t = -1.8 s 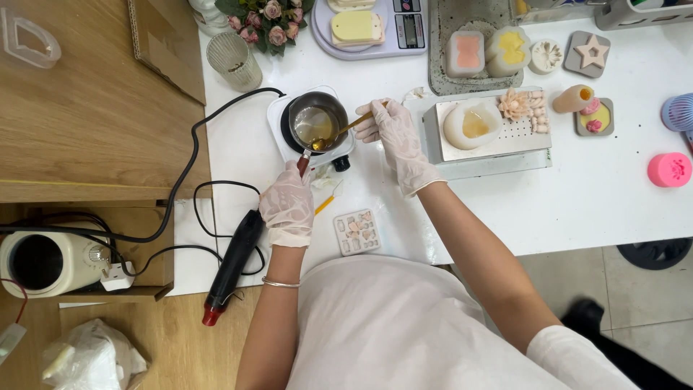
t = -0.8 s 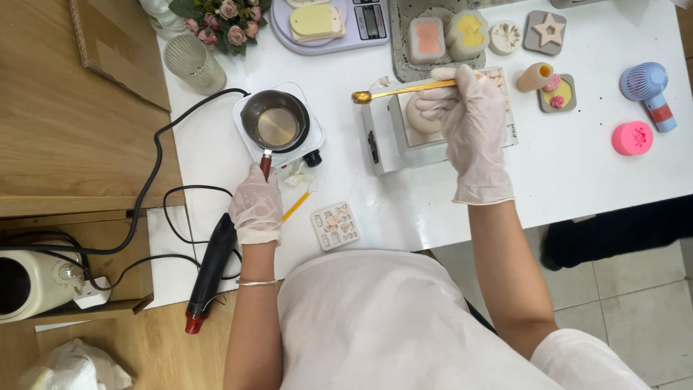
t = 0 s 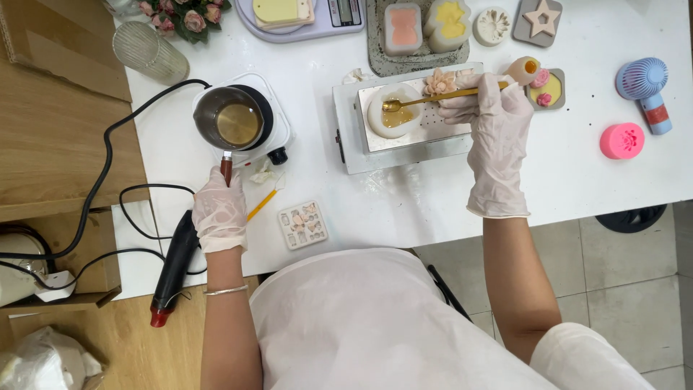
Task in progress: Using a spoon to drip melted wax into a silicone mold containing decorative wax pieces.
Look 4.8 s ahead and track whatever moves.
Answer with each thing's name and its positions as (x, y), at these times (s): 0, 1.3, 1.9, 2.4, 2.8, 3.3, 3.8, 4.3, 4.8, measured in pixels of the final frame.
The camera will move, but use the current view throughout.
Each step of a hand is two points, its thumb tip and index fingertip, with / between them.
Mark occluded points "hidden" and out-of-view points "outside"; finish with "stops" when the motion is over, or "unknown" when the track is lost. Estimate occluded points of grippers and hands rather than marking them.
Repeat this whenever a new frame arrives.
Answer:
long gold spoon: (444, 96) (434, 116) (458, 107) (375, 122) (277, 127) (261, 120) (272, 119) (278, 107) (400, 89)
left hand: (238, 172)/(225, 177) (240, 176)/(227, 177) (249, 168)/(231, 177) (243, 158)/(253, 168) (242, 170)/(248, 171) (238, 171)/(236, 177) (237, 170)/(232, 176) (237, 171)/(238, 173) (238, 167)/(239, 175)
right hand: (489, 73)/(465, 83) (468, 109)/(451, 112) (493, 108)/(475, 107) (423, 120)/(400, 117) (303, 112)/(299, 116) (278, 87)/(276, 102) (301, 86)/(290, 103) (326, 70)/(306, 86) (469, 62)/(434, 78)

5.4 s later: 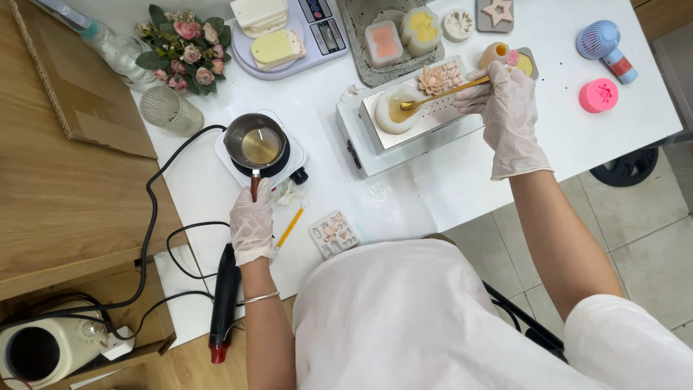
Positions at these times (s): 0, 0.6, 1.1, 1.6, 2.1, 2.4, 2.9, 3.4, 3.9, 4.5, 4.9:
long gold spoon: (446, 93) (442, 89) (450, 87) (306, 125) (300, 132) (301, 134) (316, 117) (423, 76) (456, 87) (441, 86) (441, 84)
right hand: (498, 59)/(475, 76) (496, 56)/(468, 75) (512, 55)/(482, 68) (323, 102)/(317, 116) (311, 107)/(309, 122) (319, 107)/(312, 122) (343, 88)/(330, 103) (468, 50)/(448, 64) (494, 64)/(474, 75) (482, 53)/(462, 70) (487, 52)/(468, 71)

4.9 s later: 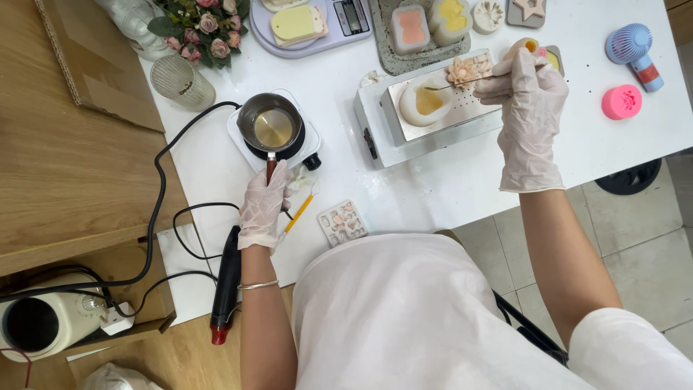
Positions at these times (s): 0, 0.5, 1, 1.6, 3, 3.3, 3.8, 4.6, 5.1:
long gold spoon: (471, 80) (340, 100) (314, 119) (332, 115) (486, 82) (482, 86) (481, 82) (358, 95) (318, 115)
right hand: (526, 51)/(501, 69) (374, 73)/(357, 90) (333, 93)/(326, 109) (359, 87)/(347, 105) (537, 63)/(512, 73) (527, 68)/(505, 76) (531, 61)/(505, 74) (396, 66)/(376, 84) (334, 93)/(325, 107)

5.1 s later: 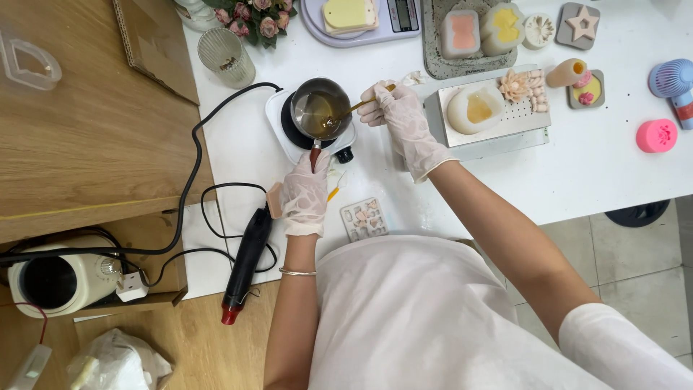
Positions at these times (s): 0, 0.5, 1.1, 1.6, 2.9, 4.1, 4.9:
long gold spoon: (358, 105) (361, 108) (370, 108) (432, 83) (521, 86) (365, 105) (372, 107)
right hand: (379, 85)/(367, 98) (389, 88)/(375, 97) (404, 88)/(386, 99) (482, 64)/(459, 73) (574, 63)/(545, 77) (390, 83)/(376, 96) (402, 85)/(385, 97)

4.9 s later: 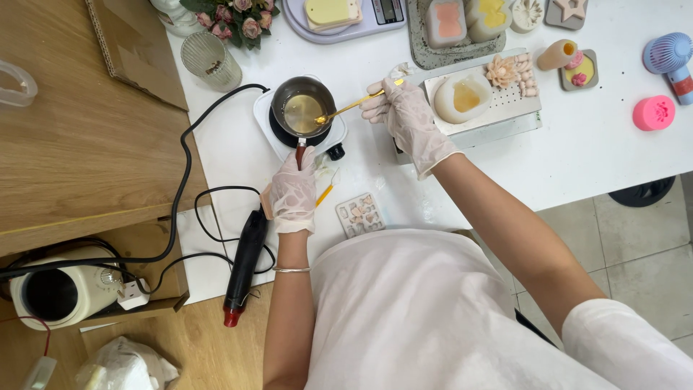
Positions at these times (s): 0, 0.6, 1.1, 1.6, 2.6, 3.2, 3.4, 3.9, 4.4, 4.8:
long gold spoon: (360, 102) (382, 88) (511, 72) (512, 82) (505, 89) (521, 88) (520, 85) (344, 99) (341, 107) (353, 108)
right hand: (388, 78)/(372, 91) (423, 62)/(401, 77) (571, 52)/(541, 61) (561, 62)/(531, 72) (535, 74)/(513, 82) (554, 79)/(533, 84) (566, 76)/(539, 81) (357, 74)/(348, 92) (367, 78)/(353, 94) (382, 84)/(366, 97)

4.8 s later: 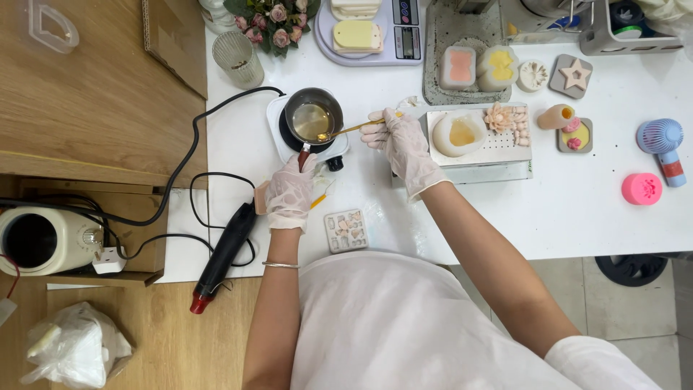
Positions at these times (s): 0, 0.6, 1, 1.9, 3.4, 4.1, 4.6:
long gold spoon: (360, 126) (401, 109) (495, 114) (505, 126) (425, 96) (353, 126) (359, 120)
right hand: (390, 108)/(373, 117) (448, 93)/(425, 102) (550, 101)/(519, 108) (549, 106)/(524, 116) (464, 75)/(442, 87) (378, 104)/(365, 116) (393, 100)/(375, 110)

